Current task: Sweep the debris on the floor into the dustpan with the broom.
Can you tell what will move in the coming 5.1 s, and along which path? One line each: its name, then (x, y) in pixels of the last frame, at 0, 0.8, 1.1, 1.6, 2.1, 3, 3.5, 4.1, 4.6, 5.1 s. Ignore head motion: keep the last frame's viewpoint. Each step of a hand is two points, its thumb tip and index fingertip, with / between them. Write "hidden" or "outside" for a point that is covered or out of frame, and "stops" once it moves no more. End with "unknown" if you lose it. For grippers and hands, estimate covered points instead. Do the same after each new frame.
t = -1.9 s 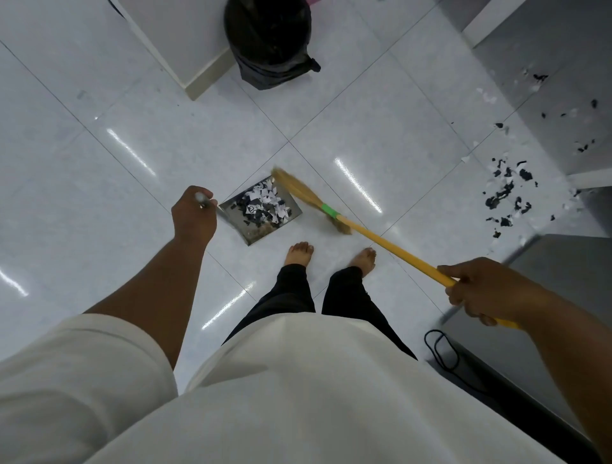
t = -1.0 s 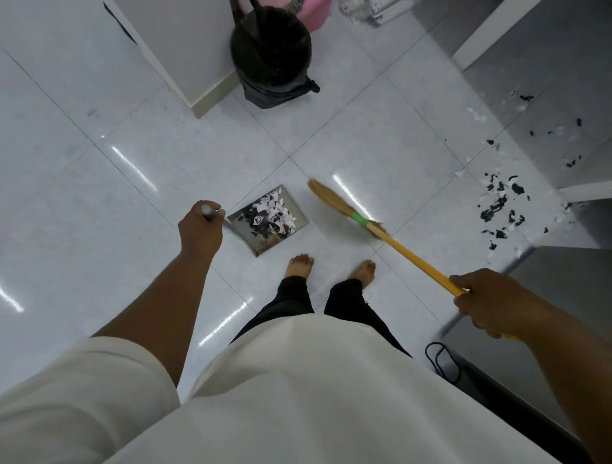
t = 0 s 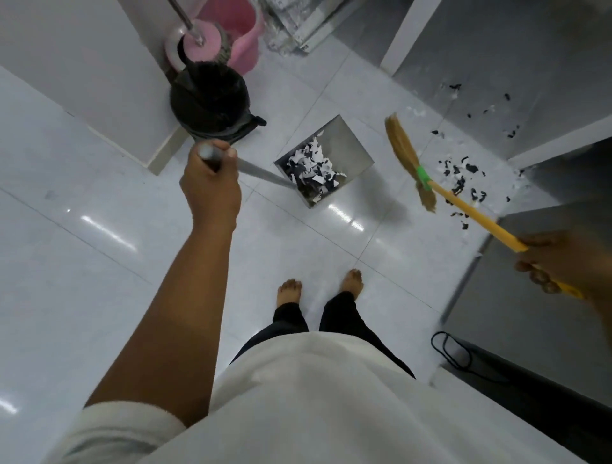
straw broom with yellow handle: (433, 186) (293, 215) (194, 255) (162, 284) (300, 196) (463, 204) (518, 194) (557, 249) (560, 246) (596, 183)
long-handled metal dustpan: (320, 163) (210, 234) (135, 297) (96, 340) (176, 246) (375, 173) (473, 150) (533, 110) (577, 130) (580, 99)
left hand: (237, 150)/(236, 148) (118, 262)/(117, 261) (13, 388)/(11, 390) (264, 292)/(265, 293) (280, 291)/(283, 281) (292, 144)/(287, 144) (424, 90)/(426, 88) (522, 45)/(522, 44) (571, 65)/(577, 62) (571, 34)/(578, 31)
right hand: (523, 259)/(513, 252) (392, 251)/(384, 247) (291, 251)/(285, 251) (228, 269)/(230, 271) (356, 221)/(355, 224) (501, 263)/(494, 263) (557, 286)/(552, 273) (578, 328)/(570, 321) (556, 260)/(565, 257) (589, 197)/(592, 195)

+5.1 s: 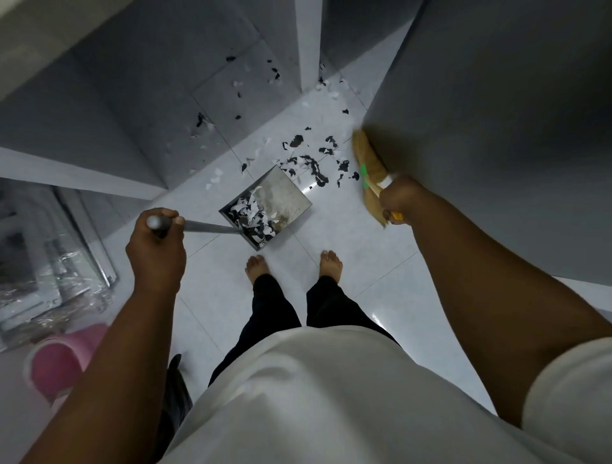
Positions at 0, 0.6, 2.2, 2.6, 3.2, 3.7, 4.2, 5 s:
straw broom with yellow handle: (370, 183) (368, 210) (208, 216) (130, 246) (138, 194) (93, 182) (173, 144) (188, 89)
long-handled metal dustpan: (264, 209) (207, 214) (93, 280) (78, 305) (58, 299) (93, 271) (119, 244) (174, 169)
left hand: (177, 218)/(175, 213) (125, 217)/(120, 215) (1, 334)/outside outside outside (35, 325)/(24, 324) (61, 284)/(55, 281) (118, 187)/(114, 185)
right hand: (383, 200)/(382, 198) (413, 267)/(408, 267) (281, 219)/(282, 216) (197, 215)/(204, 214) (200, 182)/(208, 186) (140, 150)/(144, 158) (239, 136)/(241, 141) (242, 106)/(245, 113)

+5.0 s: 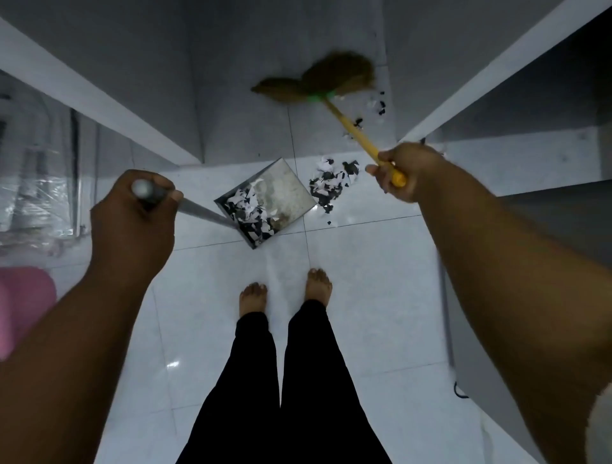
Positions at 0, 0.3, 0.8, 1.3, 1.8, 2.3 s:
straw broom with yellow handle: (326, 101) (349, 125) (361, 77) (334, 187) (330, 151) (257, 193)
long-handled metal dustpan: (264, 204) (264, 203) (260, 213) (247, 229) (228, 224) (228, 224)
left hand: (176, 195)/(172, 190) (175, 192)/(168, 188) (166, 213)/(161, 207) (165, 223)/(161, 216) (150, 185)/(148, 182) (157, 173)/(154, 164)
right hand: (380, 160)/(374, 166) (419, 223)/(411, 217) (408, 143)/(410, 143) (401, 289)/(391, 279) (415, 281)/(409, 259) (400, 369)/(384, 336)

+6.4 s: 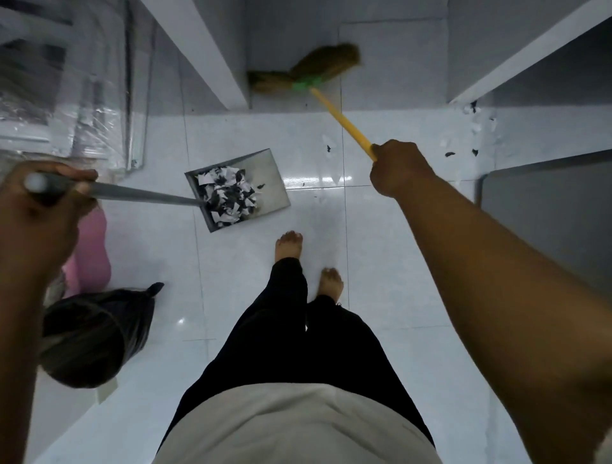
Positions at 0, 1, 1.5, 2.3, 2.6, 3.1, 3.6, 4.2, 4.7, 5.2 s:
straw broom with yellow handle: (314, 91) (346, 187) (284, 255) (229, 283) (249, 249) (184, 303) (192, 293) (109, 260) (54, 144) (137, 194)
long-handled metal dustpan: (235, 191) (238, 271) (242, 274) (214, 295) (198, 297) (178, 311) (153, 328) (146, 313) (143, 298) (151, 295)
left hand: (301, 245)/(297, 239) (187, 309)/(187, 292) (182, 258)/(179, 253) (132, 288)/(129, 290) (103, 307)/(101, 301) (90, 322)/(90, 316) (61, 355)/(58, 351) (48, 347)/(46, 347) (70, 329)/(66, 330) (95, 344)/(88, 346)
right hand: (381, 164)/(379, 154) (448, 296)/(439, 273) (400, 373)/(386, 350) (382, 394)/(363, 369) (431, 380)/(410, 350) (377, 408)/(356, 383) (327, 376)/(306, 360) (286, 339)/(258, 320) (167, 182)/(171, 167) (231, 217)/(233, 218)

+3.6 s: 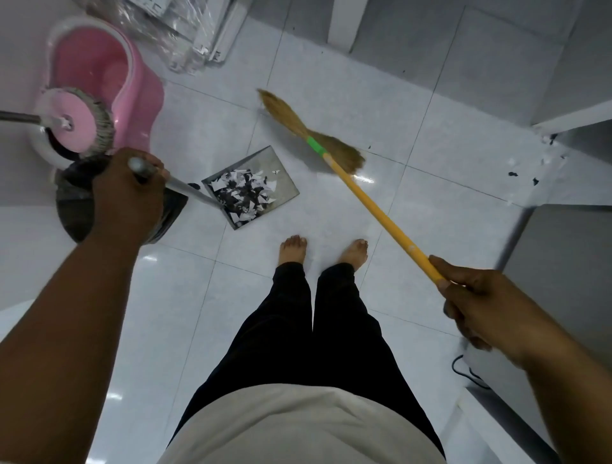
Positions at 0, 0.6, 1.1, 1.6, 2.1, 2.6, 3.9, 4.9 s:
straw broom with yellow handle: (326, 156) (300, 64) outside (281, 49) (361, 97) (426, 67) (281, 134) outside
long-handled metal dustpan: (249, 188) (250, 169) (254, 152) (261, 154) (300, 158) (323, 146) (258, 176) outside
left hand: (161, 169)/(157, 166) (152, 156)/(147, 155) (178, 148)/(173, 147) (193, 177)/(185, 175) (230, 166)/(223, 164) (255, 133)/(249, 129) (182, 164)/(177, 162) outside
right hand: (442, 279)/(427, 256) (460, 208)/(440, 179) (346, 34)/(345, 26) (363, 112)/(357, 118) (482, 223)/(464, 208) (499, 151)/(489, 144) (450, 285)/(432, 253) outside

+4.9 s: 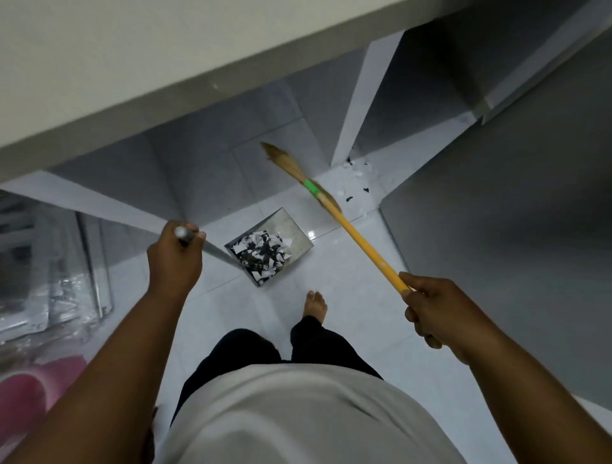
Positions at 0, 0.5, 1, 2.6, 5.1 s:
straw broom with yellow handle: (322, 199) (375, 141) (407, 95) (422, 89) (357, 121)
long-handled metal dustpan: (267, 248) (314, 164) (340, 139) (372, 104) (291, 117)
left hand: (201, 233)/(196, 233) (277, 144)/(272, 141) (316, 109)/(314, 105) (334, 92)/(335, 86) (257, 108)/(258, 97)
right hand: (404, 287)/(393, 271) (423, 234)/(417, 222) (421, 186)/(422, 173) (431, 157)/(436, 149) (380, 165)/(376, 166)

